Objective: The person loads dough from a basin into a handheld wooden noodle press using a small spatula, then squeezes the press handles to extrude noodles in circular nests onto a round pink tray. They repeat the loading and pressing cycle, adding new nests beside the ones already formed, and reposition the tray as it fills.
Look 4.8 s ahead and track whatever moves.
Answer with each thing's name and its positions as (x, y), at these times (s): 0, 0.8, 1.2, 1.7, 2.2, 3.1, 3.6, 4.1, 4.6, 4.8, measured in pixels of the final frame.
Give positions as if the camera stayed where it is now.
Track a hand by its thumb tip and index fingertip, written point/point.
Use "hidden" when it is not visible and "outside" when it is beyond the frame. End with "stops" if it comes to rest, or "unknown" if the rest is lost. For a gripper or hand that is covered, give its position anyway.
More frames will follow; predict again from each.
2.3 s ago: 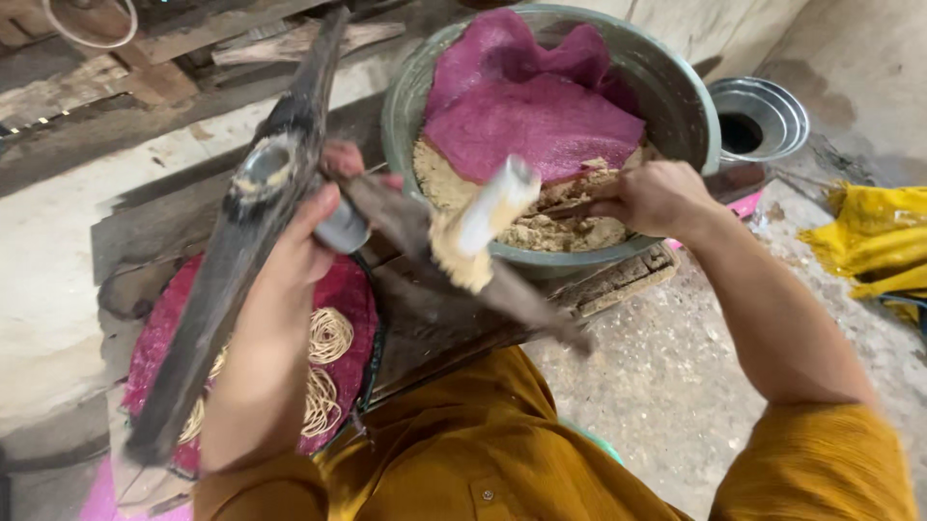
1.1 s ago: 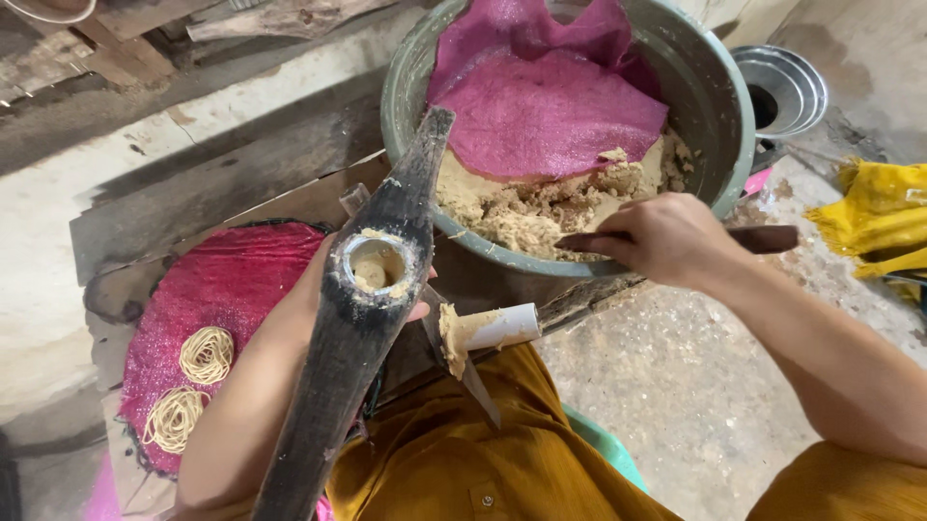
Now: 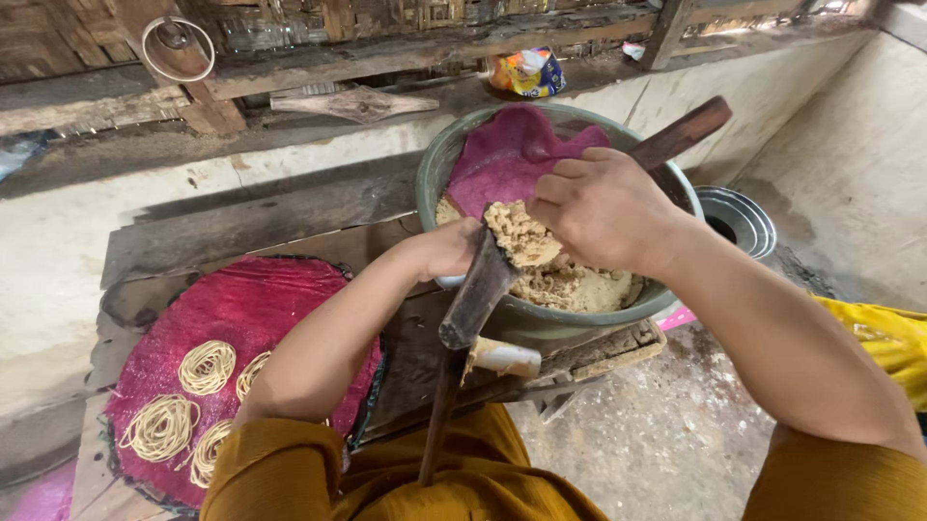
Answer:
dark wooden press half with metal barrel: (490, 272) (489, 278) (493, 272) (483, 262) (482, 261) (491, 275) (469, 249) (491, 241) (507, 235) (495, 237)
wooden press half with white plunger: (456, 369) (466, 374) (462, 370) (466, 366) (467, 362) (470, 374) (474, 352) (490, 352) (502, 357) (498, 356)
long brown wooden spatula: (637, 162) (657, 173) (708, 163) (665, 184) (724, 170) (687, 189) (653, 199) (600, 302) (604, 285) (608, 287)
left hand: (507, 264)/(506, 259) (505, 272)/(512, 253) (504, 266)/(513, 246) (506, 268)/(514, 260) (506, 262)/(505, 256) (510, 268)/(504, 268) (501, 263)/(505, 244) (508, 264)/(511, 257) (520, 271)/(526, 256) (514, 267)/(520, 252)
right hand: (563, 227)/(552, 215) (572, 232)/(567, 222) (650, 189)/(649, 171) (593, 223)/(576, 217) (649, 208)/(645, 191) (604, 219)/(610, 212) (639, 222)/(653, 204) (561, 283)/(575, 265) (568, 266)/(584, 250) (567, 275)/(576, 260)

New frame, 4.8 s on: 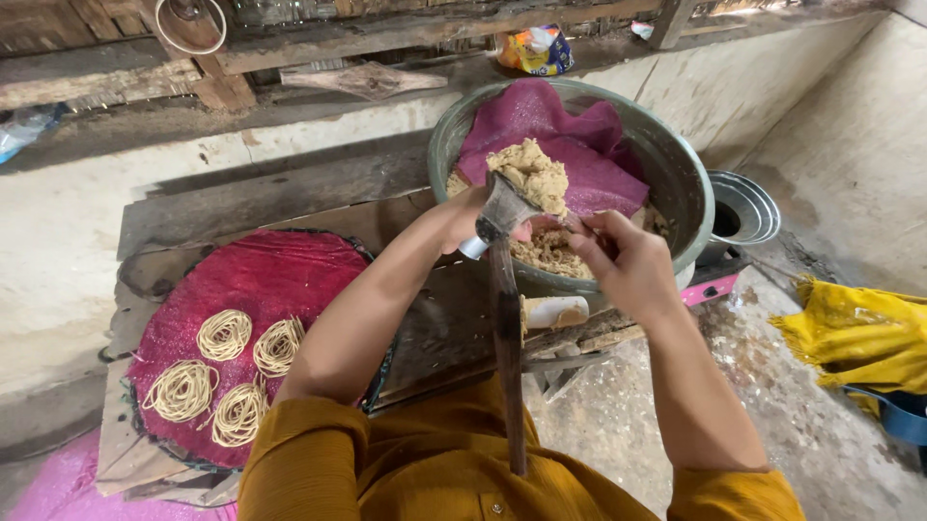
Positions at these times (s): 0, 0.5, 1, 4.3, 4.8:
dark wooden press half with metal barrel: (505, 205) (311, 150) (347, 302) hidden hidden
wooden press half with white plunger: (508, 321) (457, 265) (467, 252) (484, 186) (484, 186)
long brown wooden spatula: (616, 253) (668, 251) stops
left hand: (524, 235)/(530, 222) (376, 184)/(389, 159) (360, 305)/(345, 243) outside outside
right hand: (577, 240)/(586, 227) (575, 240)/(544, 234) (478, 288)/(431, 243) (505, 238)/(512, 198) (435, 334)/(436, 314)

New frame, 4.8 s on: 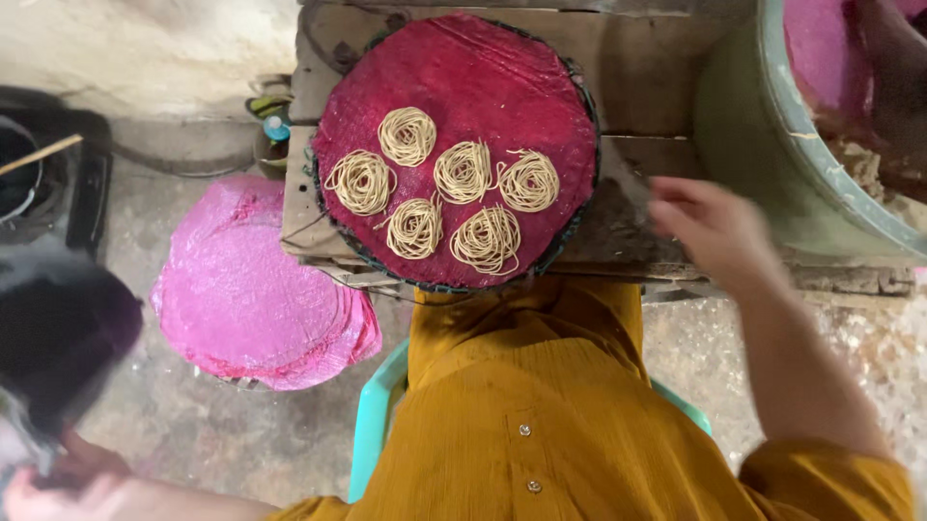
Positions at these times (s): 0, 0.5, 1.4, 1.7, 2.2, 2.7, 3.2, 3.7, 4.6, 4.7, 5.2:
round pink tray with noodle nests: (455, 152) (457, 145) (309, 78) (216, 191) outside hidden hidden hidden outside outside outside
black scalloped plastic bucket: (61, 340) outside outside outside outside outside outside hidden hidden hidden hidden
flat wooden sticks: hidden hidden outside outside outside (117, 17) outside hidden hidden hidden hidden
left hand: outside outside outside outside outside (145, 239)/(145, 241) (444, 32)/(441, 28) outside (300, 131)/(262, 102) (331, 186)/(293, 124) (501, 227)/(495, 220)
right hand: (657, 208)/(659, 182) (574, 114)/(553, 124) (509, 42)/(465, 71) (413, 113)/(377, 144) outside unknown

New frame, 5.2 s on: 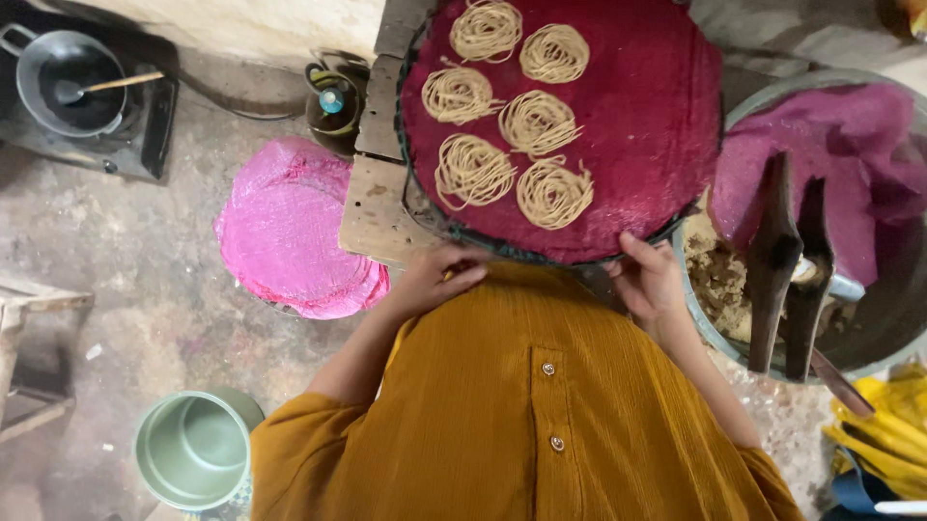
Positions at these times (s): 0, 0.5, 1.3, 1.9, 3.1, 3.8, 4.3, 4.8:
dark wooden press half with metal barrel: (811, 268) (811, 268) (811, 268) (811, 268) (811, 268) (811, 268) (825, 254) (773, 251)
wooden press half with white plunger: (772, 253) (772, 253) (772, 253) (772, 253) (772, 253) (772, 253) (787, 241) (869, 249)
round pink tray with noodle nests: (559, 119) (638, 54) (703, 18) outside (708, 100) (573, 122) (535, 124) (543, 125)
flat wooden sticks: (530, 203) (530, 203) (526, 181) (477, 236) outside outside outside hidden
left hand: (479, 273)/(478, 265) (452, 175)/(460, 152) (482, 212)/(481, 198) (415, 259)/(456, 213) outside (353, 191)/(354, 168) (403, 139)/(399, 118) (414, 76)/(407, 60)
right hand: (626, 235)/(625, 219) (699, 165)/(709, 121) (768, 106)/(764, 81) (858, 172)/(853, 128) (727, 228)/(741, 195) (611, 246)/(605, 232) (735, 291)/(806, 284) (796, 323)/(867, 291)

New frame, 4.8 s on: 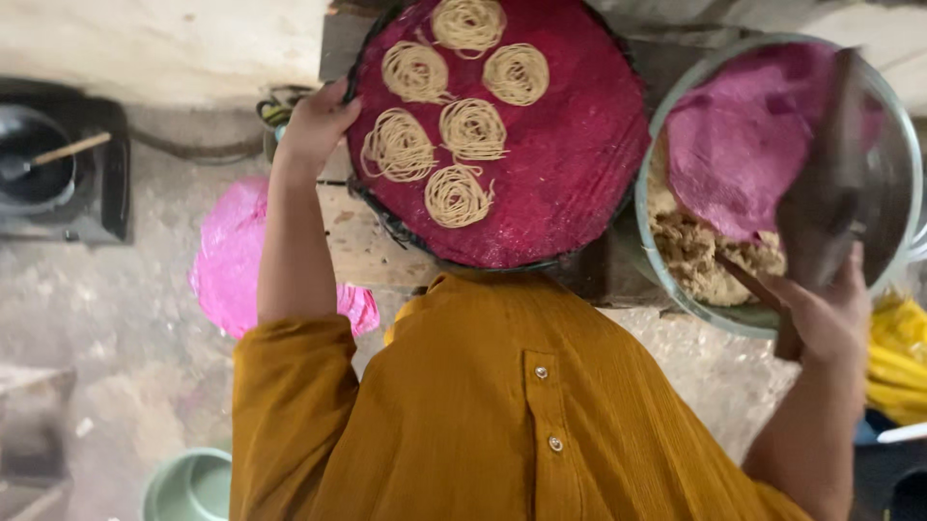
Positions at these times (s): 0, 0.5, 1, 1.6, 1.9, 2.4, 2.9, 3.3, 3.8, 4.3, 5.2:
dark wooden press half with metal barrel: (728, 221) (634, 236) (567, 187) (546, 194) (509, 151) (550, 165) (565, 148) (618, 115) (416, 224) (361, 221) (423, 242)
wooden press half with white plunger: (821, 203) (765, 201) (638, 156) (602, 176) (595, 166) (631, 200) (643, 189) (691, 143) (347, 179) (281, 199) (347, 186)
loose noodle nest: hidden hidden hidden (525, 210) (525, 210) (525, 210) (525, 210) (525, 210) (521, 211) (512, 216) (668, 208)
left hand: (359, 99)/(351, 84) (564, 66)/outside outside outside/(475, 5) outside (471, 18)/(556, 26) (563, 141)/(561, 158) (522, 180)/(504, 136) (406, 173)/(402, 132) (370, 185)/(361, 138) (420, 182)/(413, 140)
right hand: (769, 282)/(830, 240) (812, 309)/(667, 273) (706, 218)/(626, 217) (701, 266)/(652, 244) (697, 263)/(661, 225) (689, 301)/(677, 249) (676, 294)/(663, 250) (685, 261)/(661, 210) (514, 222)/(535, 161) (520, 221)/(514, 210) (627, 206)/(621, 191)

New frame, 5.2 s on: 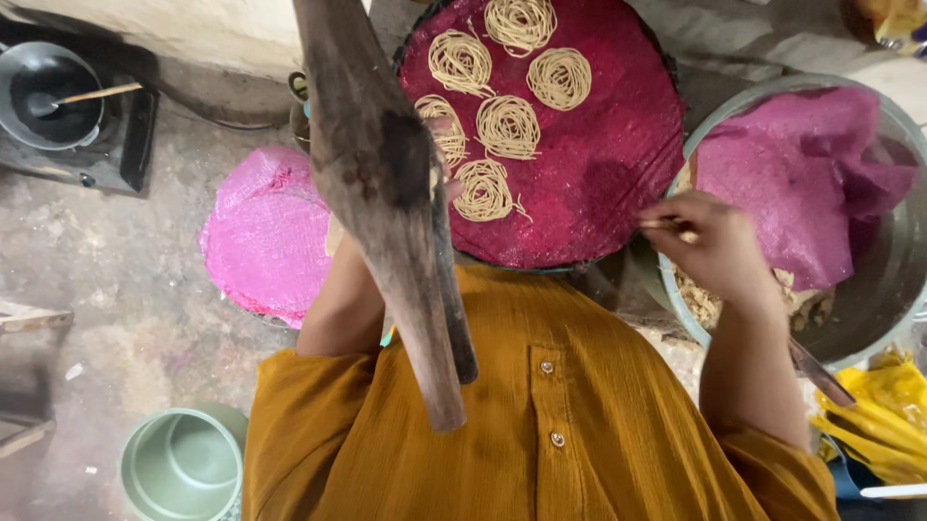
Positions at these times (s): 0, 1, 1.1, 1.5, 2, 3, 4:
dark wooden press half with metal barrel: (442, 232) (380, 227) (384, 228) (382, 232) (422, 239) (478, 119) (595, 188)
wooden press half with white plunger: (377, 166) (306, 210) (311, 210) (309, 220) (360, 202) (536, 168) (654, 190)
loose noodle nest: (685, 233) hidden hidden hidden (588, 238) hidden hidden
left hand: (446, 173)/(444, 132) (417, 198)/(413, 157) (418, 203)/(415, 161) (410, 216)/(406, 173) (438, 210)/(433, 170) (522, 200)/(509, 143) outside
right hand: (644, 225)/(641, 210) (578, 274)/(582, 261) (559, 259)/(560, 254) (539, 257)/(540, 242) (589, 251)/(584, 231) (664, 282)/(687, 232) (719, 233)/(683, 249)

